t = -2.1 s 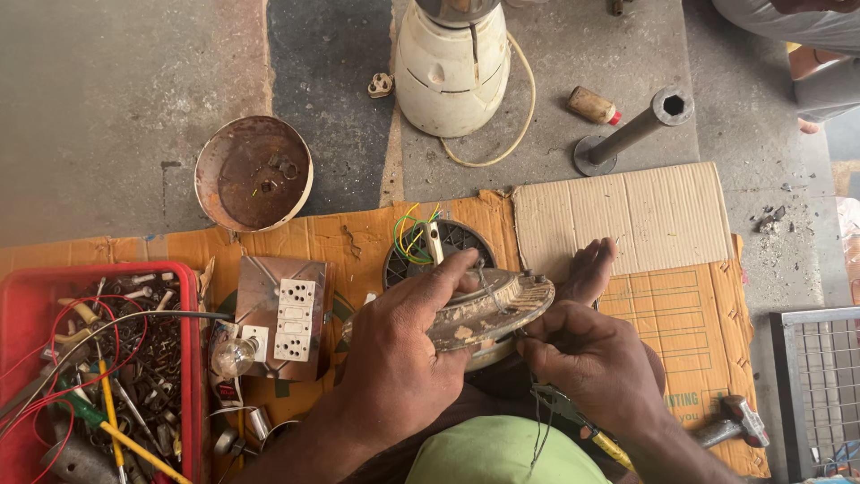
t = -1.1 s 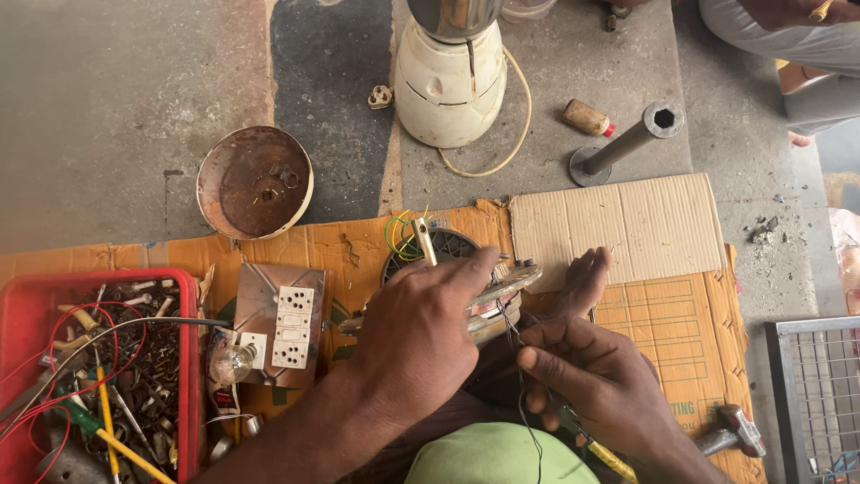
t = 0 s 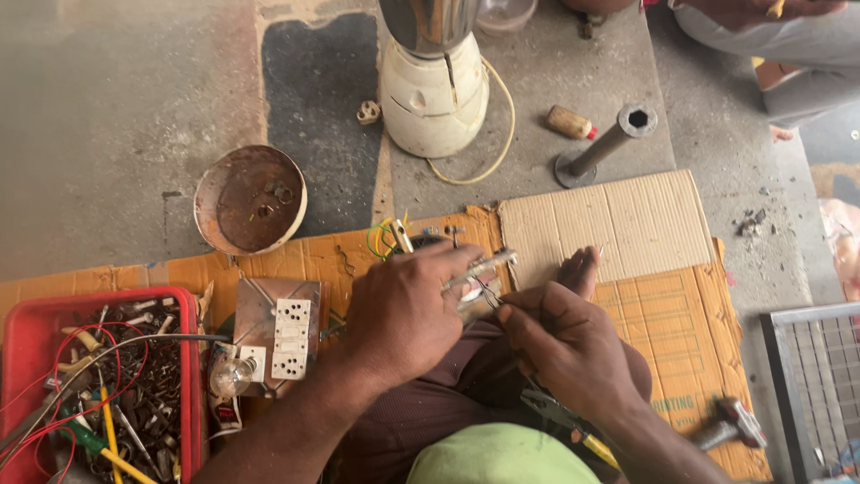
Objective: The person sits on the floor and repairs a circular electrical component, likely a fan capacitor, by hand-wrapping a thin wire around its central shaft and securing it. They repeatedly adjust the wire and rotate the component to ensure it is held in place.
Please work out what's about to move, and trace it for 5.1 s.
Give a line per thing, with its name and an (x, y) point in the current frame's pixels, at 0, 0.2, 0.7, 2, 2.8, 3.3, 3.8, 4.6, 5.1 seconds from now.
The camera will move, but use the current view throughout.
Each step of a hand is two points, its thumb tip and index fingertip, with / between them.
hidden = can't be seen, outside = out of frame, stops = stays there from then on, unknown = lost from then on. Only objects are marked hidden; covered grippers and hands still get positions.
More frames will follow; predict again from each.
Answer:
thin twisted metal wire: (494, 302) (490, 301) (485, 284) (475, 306) (496, 328) (458, 309) (474, 311) (484, 305) (484, 306)
left hand: (461, 291)/(475, 256) (462, 288)/(471, 245) (494, 290)/(460, 232) (443, 220)/(443, 205) (439, 219)/(438, 205) (441, 212)/(443, 202) (449, 217)/(449, 196) (464, 244)/(459, 216) (470, 248)/(455, 204)
right hand: (506, 316)/(503, 312) (504, 314)/(495, 308) (483, 296)/(485, 305) (498, 379)/(477, 362) (557, 385)/(519, 374) (483, 400)/(467, 400) (463, 387)/(453, 380) (526, 375)/(509, 364) (503, 365)/(493, 338)

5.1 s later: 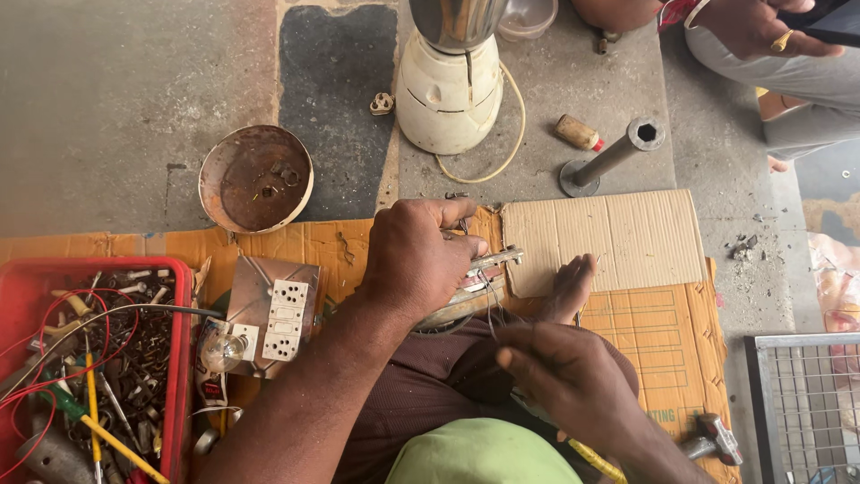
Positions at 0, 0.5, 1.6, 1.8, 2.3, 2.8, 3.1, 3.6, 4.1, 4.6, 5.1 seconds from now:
round metal fan motor cover: (443, 290) (446, 284) (446, 283) (444, 287) (445, 288) (443, 290) (445, 291) (437, 277) (440, 263) (444, 258) (452, 274)
thin twisted metal wire: (489, 301) (477, 273) (470, 249) (482, 269) (486, 259) (485, 233) (482, 228) (491, 214) (476, 197) (477, 225) (457, 215)
left hand: (481, 242)/(468, 200) (480, 235)/(465, 197) (487, 239)/(481, 223) (485, 237)/(478, 216) (500, 236)/(502, 212) (485, 230)/(501, 213) (487, 234)/(500, 211) (498, 241)/(501, 218) (492, 276)/(502, 190) (510, 240)/(482, 126) (451, 209)/(442, 200)
right hand: (503, 360)/(495, 334) (484, 326)/(479, 292) (486, 293)/(486, 279) (516, 321)/(506, 305) (505, 298)/(498, 292) (507, 342)/(499, 347) (488, 341)/(483, 334) (508, 318)/(497, 313) (512, 299)/(502, 294) (524, 297)/(505, 301) (510, 290)/(485, 289)

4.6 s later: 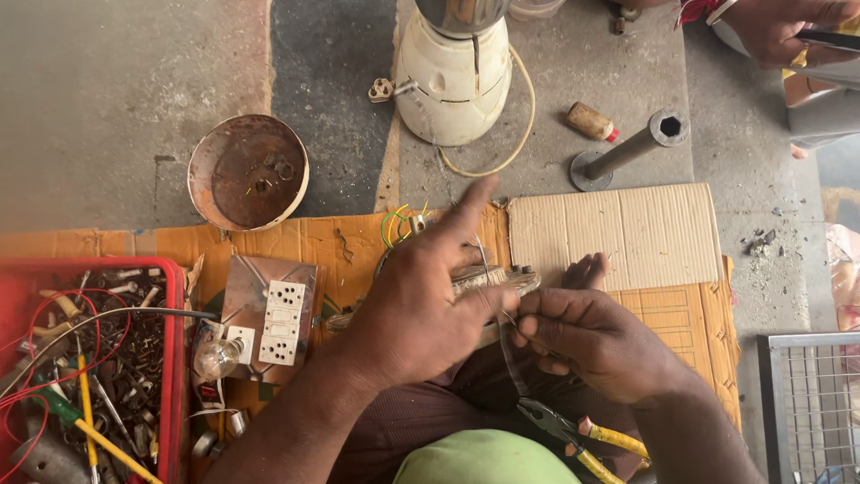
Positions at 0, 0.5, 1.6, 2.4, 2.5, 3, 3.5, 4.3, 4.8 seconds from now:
thin twisted metal wire: (481, 247) (459, 242) (446, 222) (450, 221) (454, 220) (461, 224) (473, 219) stops
left hand: (518, 284)/(488, 156) (452, 238)/(443, 227) (457, 235)/(442, 237) (459, 236)/(447, 237) (464, 236)/(452, 230) (463, 236)/(459, 225) (477, 239)/(472, 223) (475, 258)/(470, 247) (469, 261)/(463, 251)
right hand: (530, 329)/(509, 332) (515, 324)/(488, 320) (505, 329)/(492, 318) (458, 358)/(450, 351) (485, 365)/(468, 347) (479, 350)/(470, 351) (538, 314)/(527, 301) (477, 245)/(469, 234) (476, 242)/(470, 241)

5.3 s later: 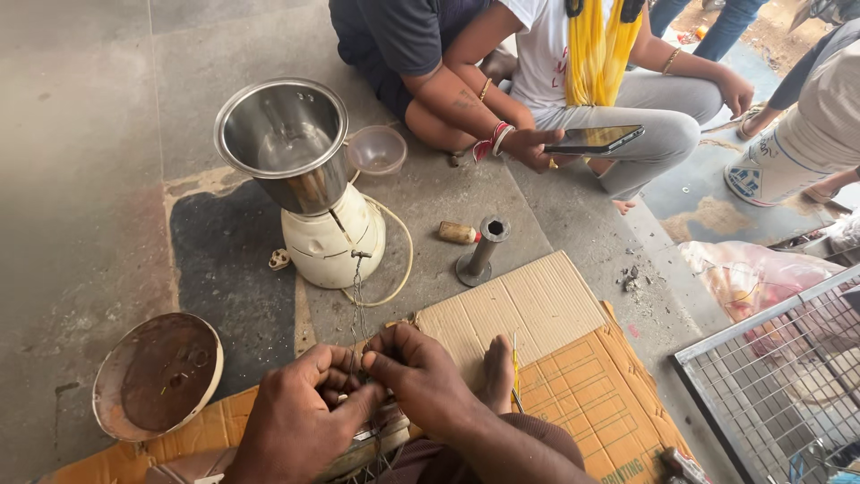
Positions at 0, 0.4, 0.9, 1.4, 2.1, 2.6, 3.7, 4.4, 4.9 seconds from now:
left hand: (382, 385)/(364, 372) (398, 419)/(364, 366) (395, 413)/(362, 367) (396, 408)/(363, 360) (404, 411)/(367, 364) (396, 408)/(364, 364) (392, 404)/(366, 367) (399, 415)/(367, 374) (384, 412)/(359, 374)
right hand: (367, 356)/(371, 356) (371, 355)/(371, 357) (374, 355)/(367, 354) (373, 374)/(362, 367) (375, 369)/(367, 369) (382, 357)/(369, 350) (485, 328)/(517, 288) (511, 341)/(542, 264) (469, 432)/(474, 423)

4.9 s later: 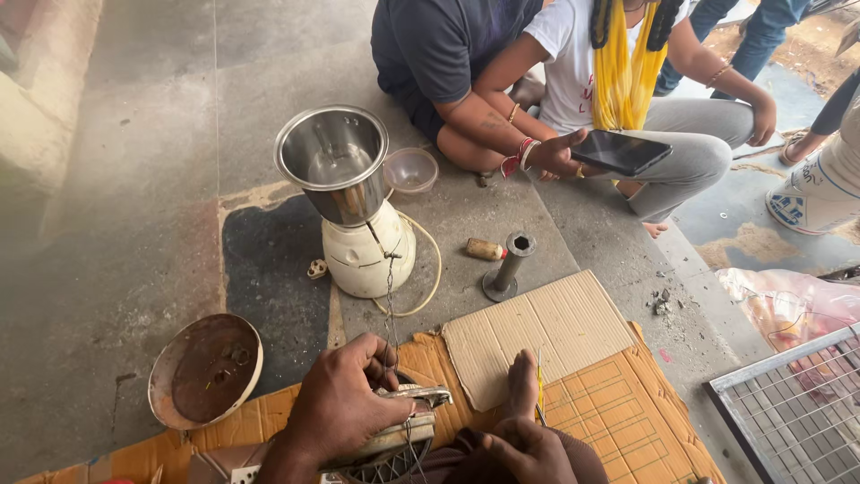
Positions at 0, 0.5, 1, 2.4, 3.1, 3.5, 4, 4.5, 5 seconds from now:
round metal fan motor cover: (376, 425) (375, 426) (378, 419) (364, 425) (382, 418) (389, 418) (389, 411) (386, 406) (391, 416)
thin twisted metal wire: (392, 350) (393, 349) (394, 342) (403, 341) (401, 365) (390, 343) (379, 351) (371, 337) (373, 341)
left hand: (412, 406)/(390, 370) (419, 408)/(390, 366) (412, 400)/(391, 367) (409, 357)/(394, 362) (401, 352)/(389, 364) (408, 348)/(394, 366) (385, 357)/(370, 370) stops
right hand: (489, 442)/(494, 434) (489, 440)/(492, 436) (489, 427)/(485, 421) (443, 431)/(433, 442) (438, 452)/(437, 443) (429, 448)/(449, 445) (444, 427)/(444, 420) (445, 442)/(449, 425) (434, 473)/(422, 461)

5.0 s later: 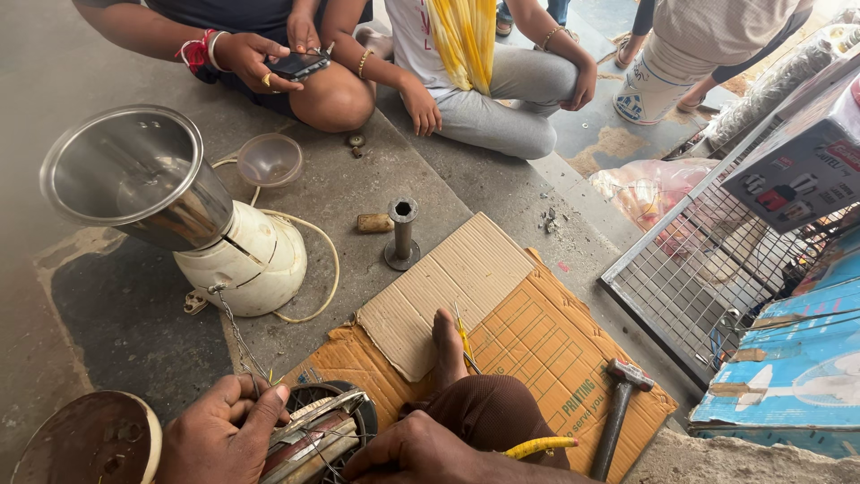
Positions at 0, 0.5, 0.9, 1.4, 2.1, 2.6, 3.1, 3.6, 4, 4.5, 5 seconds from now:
round metal fan motor cover: (306, 444) (306, 446) (304, 451) (283, 454) (269, 469) (266, 474) (264, 472) (267, 468) (272, 477) outside (285, 468)
thin twisted metal wire: (258, 376) (262, 378) (281, 374) (293, 366) (289, 373) (283, 383) (277, 379) (277, 375) (292, 369) (295, 374) (298, 379)
left hand: (280, 389)/(273, 405) (285, 384)/(275, 401) (296, 373)/(289, 393) (288, 377)/(284, 376) (294, 385)/(291, 381) (289, 386)/(291, 385) (299, 387)/(282, 403) (299, 381)/(275, 391) (294, 388)/(294, 376) (266, 405)/(240, 340) (299, 395)/(286, 357)
right hand: (360, 482)/(347, 476) outside/(334, 478) outside/(331, 482) (338, 481)/(331, 474) outside/(306, 466) outside/(314, 477) (342, 470)/(327, 460) (345, 460)/(332, 455) (327, 471)/(307, 458) (296, 439)/(268, 376) (315, 436)/(299, 393)

